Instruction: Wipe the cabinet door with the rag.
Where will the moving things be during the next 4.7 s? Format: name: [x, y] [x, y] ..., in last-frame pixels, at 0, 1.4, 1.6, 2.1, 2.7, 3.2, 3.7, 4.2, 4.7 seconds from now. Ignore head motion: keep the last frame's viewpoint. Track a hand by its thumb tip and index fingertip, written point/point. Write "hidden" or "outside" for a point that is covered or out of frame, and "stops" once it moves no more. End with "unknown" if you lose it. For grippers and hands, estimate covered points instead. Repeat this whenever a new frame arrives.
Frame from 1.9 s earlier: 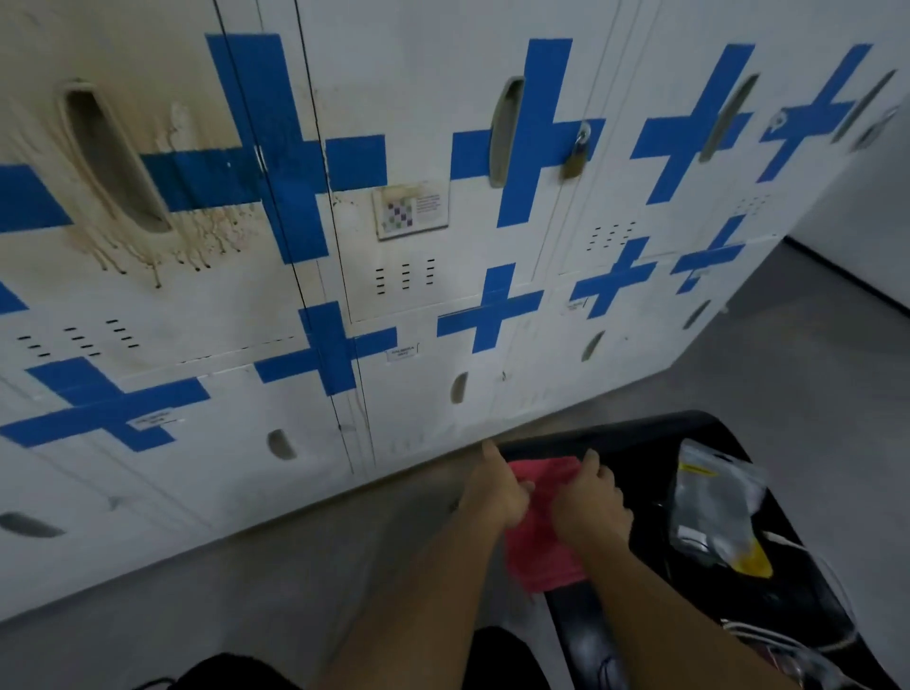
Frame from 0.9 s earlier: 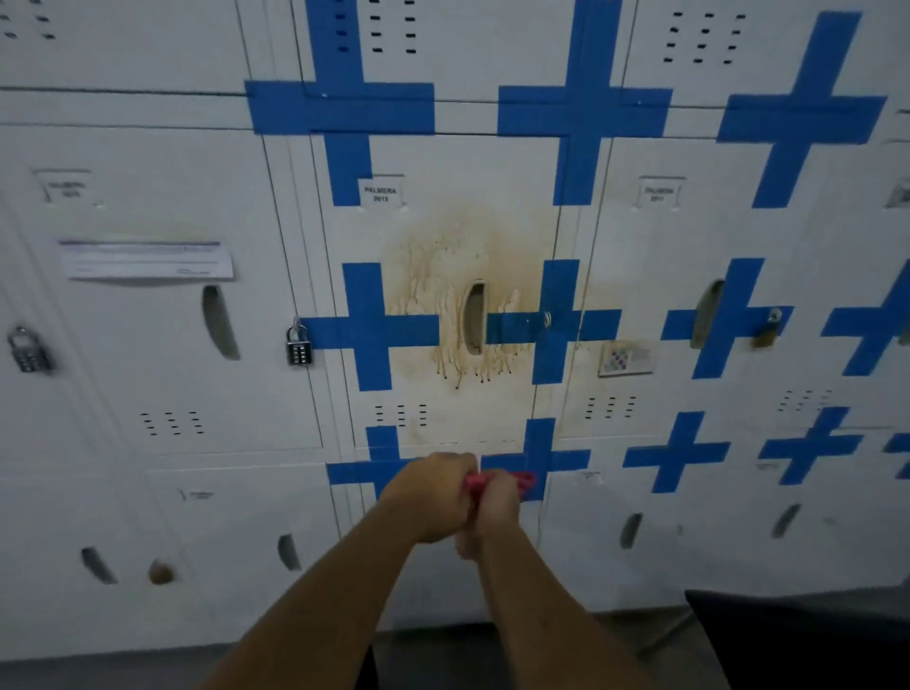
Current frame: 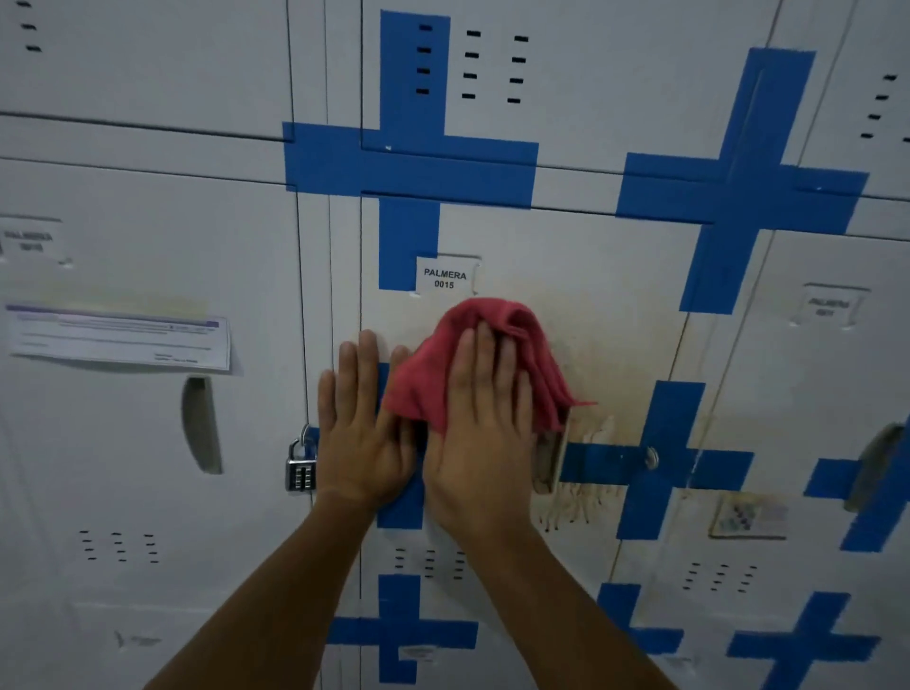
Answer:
pink rag: [476, 364] [440, 347] [505, 332] [492, 352] [583, 327] [644, 330] [666, 346] [677, 345] [710, 338]
left hand: [417, 407]/[389, 342] [414, 412]/[379, 343] [405, 404]/[388, 342] [425, 278]/[426, 205] [520, 303]/[525, 228] [512, 301]/[525, 225] [512, 302]/[524, 226] stops
right hand: [432, 396]/[478, 331] [419, 390]/[417, 312] [490, 386]/[487, 299] [455, 407]/[473, 311] [508, 366]/[567, 280] [568, 369]/[641, 283] [583, 365]/[677, 296] [589, 375]/[680, 296] [636, 363]/[727, 290]

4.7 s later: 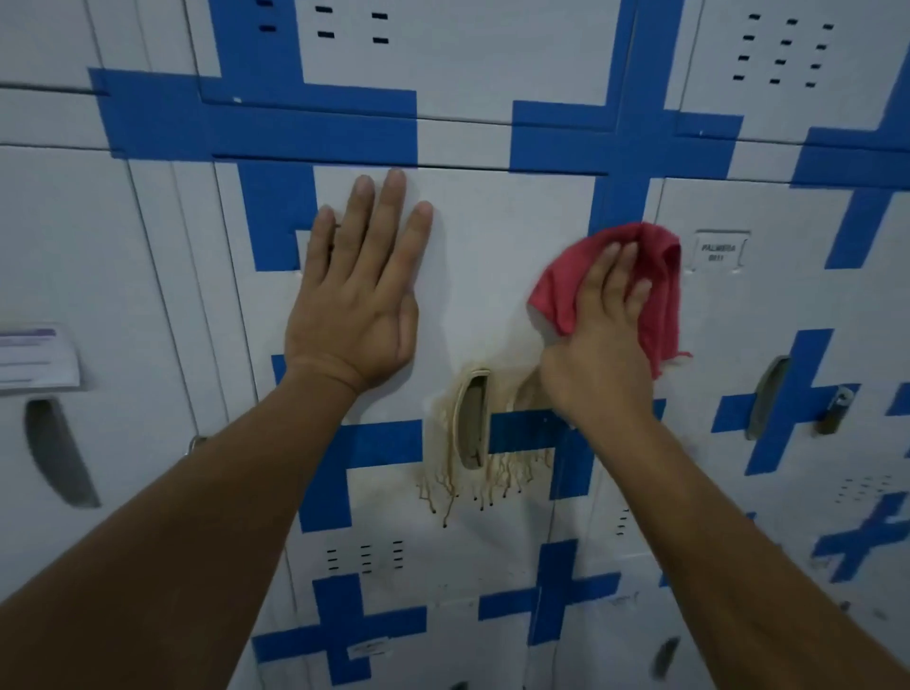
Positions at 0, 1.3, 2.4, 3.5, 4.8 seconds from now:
pink rag: [614, 293] [504, 314] [522, 442] [498, 441] [529, 424]
left hand: [405, 275]/[415, 189] [408, 277]/[411, 190] [403, 277]/[411, 192] [400, 279]/[409, 193] [370, 404]/[343, 345]
right hand: [549, 326]/[625, 243] [448, 372]/[481, 269] [480, 506]/[501, 412] [464, 495]/[494, 414] [491, 478]/[536, 403]

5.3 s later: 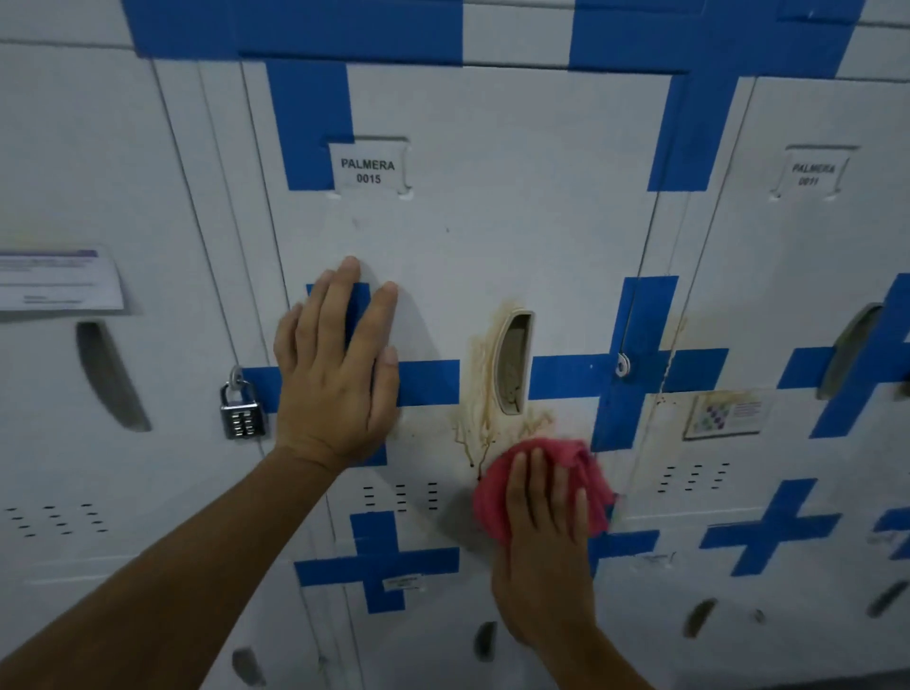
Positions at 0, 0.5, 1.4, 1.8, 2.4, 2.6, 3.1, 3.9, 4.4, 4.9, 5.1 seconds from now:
pink rag: [543, 487] [410, 454] [444, 385] [474, 373] [497, 333] [587, 255] [605, 296] [581, 282] [569, 330] [556, 367] [562, 321]
left hand: [383, 340]/[377, 279] [385, 352]/[369, 283] [383, 352]/[374, 288] [426, 274]/[408, 205] [423, 297]/[414, 216] [429, 266]/[427, 180] [448, 256]/[442, 172] [453, 260]/[446, 173] [457, 263]/[444, 175] stops
right hand: [490, 543]/[525, 456] [370, 505]/[346, 445] [396, 440]/[401, 357] [413, 417]/[457, 331] [435, 369]/[480, 280] [536, 294]/[594, 196] [562, 344]/[609, 252] [541, 329]/[572, 238] [529, 377]/[557, 291] [519, 422]/[545, 332] [516, 368]/[551, 279]

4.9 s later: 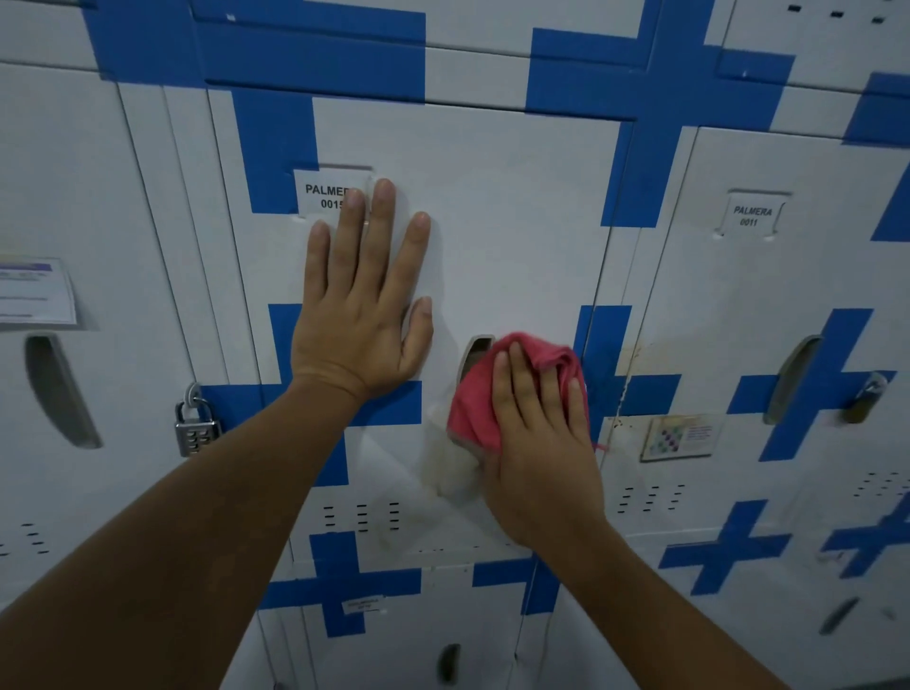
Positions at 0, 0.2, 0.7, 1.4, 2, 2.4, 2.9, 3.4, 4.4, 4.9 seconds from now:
pink rag: [516, 390] [520, 346] [523, 359] [523, 370] [512, 336] [523, 345] [486, 360] [489, 350] [440, 449] [428, 481]
right hand: [480, 443]/[506, 355] [476, 390]/[511, 306] [483, 405]/[510, 320] [478, 419]/[508, 335] [462, 387]/[490, 295] [473, 389]/[512, 303] [431, 410]/[451, 317] [456, 400]/[476, 312] [389, 530]/[404, 430] [402, 563]/[405, 460]

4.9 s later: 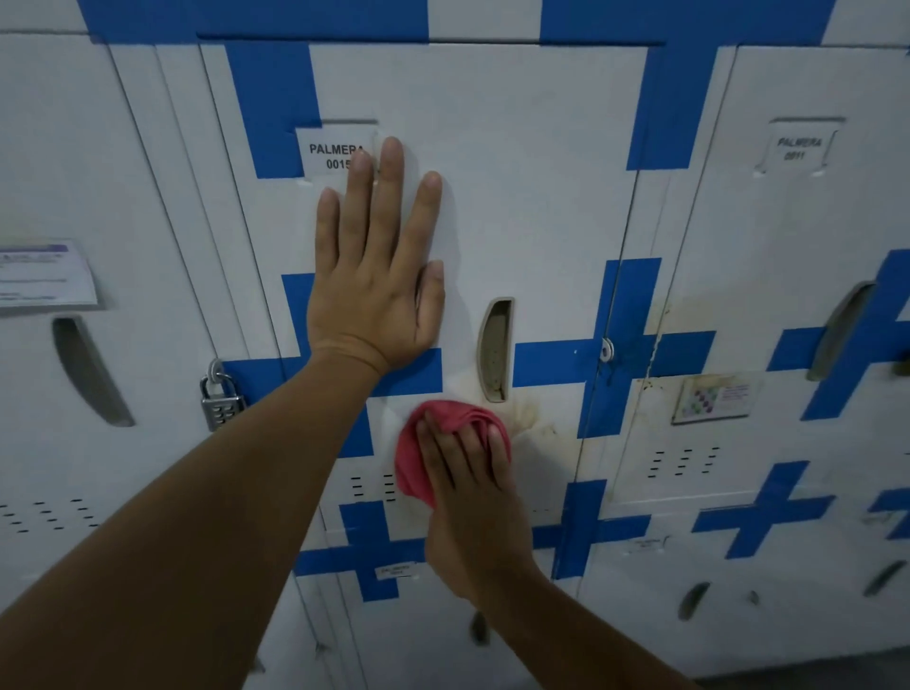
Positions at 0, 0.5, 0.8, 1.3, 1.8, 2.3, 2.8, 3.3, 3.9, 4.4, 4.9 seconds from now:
pink rag: [452, 450] [472, 461] [493, 463] [473, 435] [457, 413] [514, 454] [520, 438] [538, 434] [587, 423] [633, 377] [663, 354]
right hand: [430, 530]/[429, 429] [453, 549]/[443, 438] [501, 516]/[471, 442] [448, 503]/[446, 410] [428, 471]/[435, 385] [465, 478]/[517, 417] [469, 477]/[506, 403] [510, 487]/[527, 405] [534, 463]/[590, 390] [590, 407]/[642, 336] [602, 394]/[680, 309]

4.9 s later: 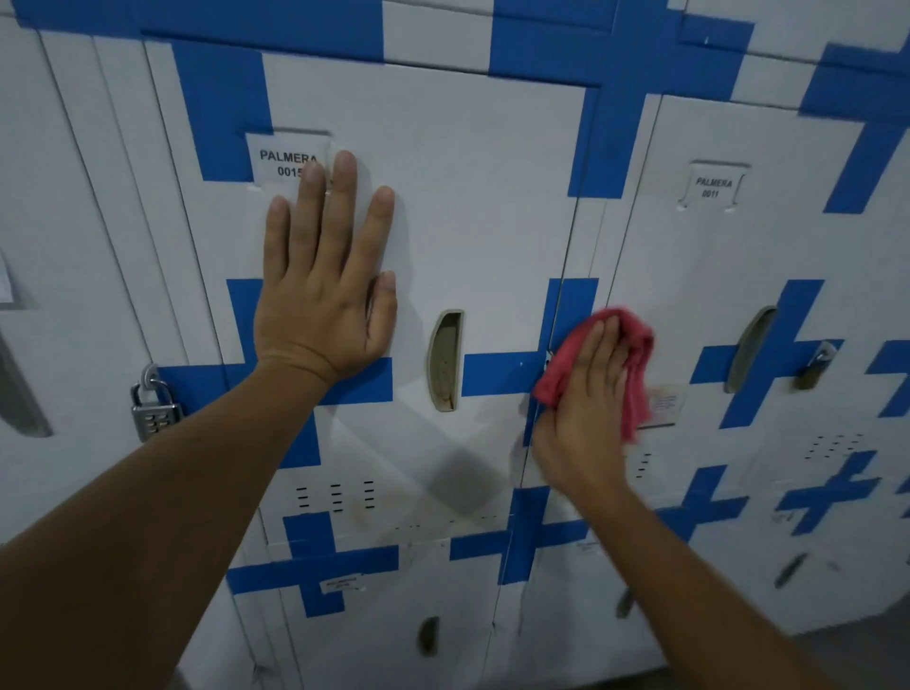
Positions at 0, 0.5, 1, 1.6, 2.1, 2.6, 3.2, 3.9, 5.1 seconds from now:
pink rag: [600, 367] [494, 367] [491, 379] [490, 346] [489, 330] [490, 350] [460, 453] [425, 459] [489, 454]
right hand: [546, 403]/[615, 325] [450, 391]/[518, 313] [454, 429]/[482, 338] [452, 393]/[483, 300] [446, 370]/[480, 281] [450, 403]/[475, 309] [414, 517]/[442, 427] [396, 531]/[396, 429] [466, 520]/[467, 430]

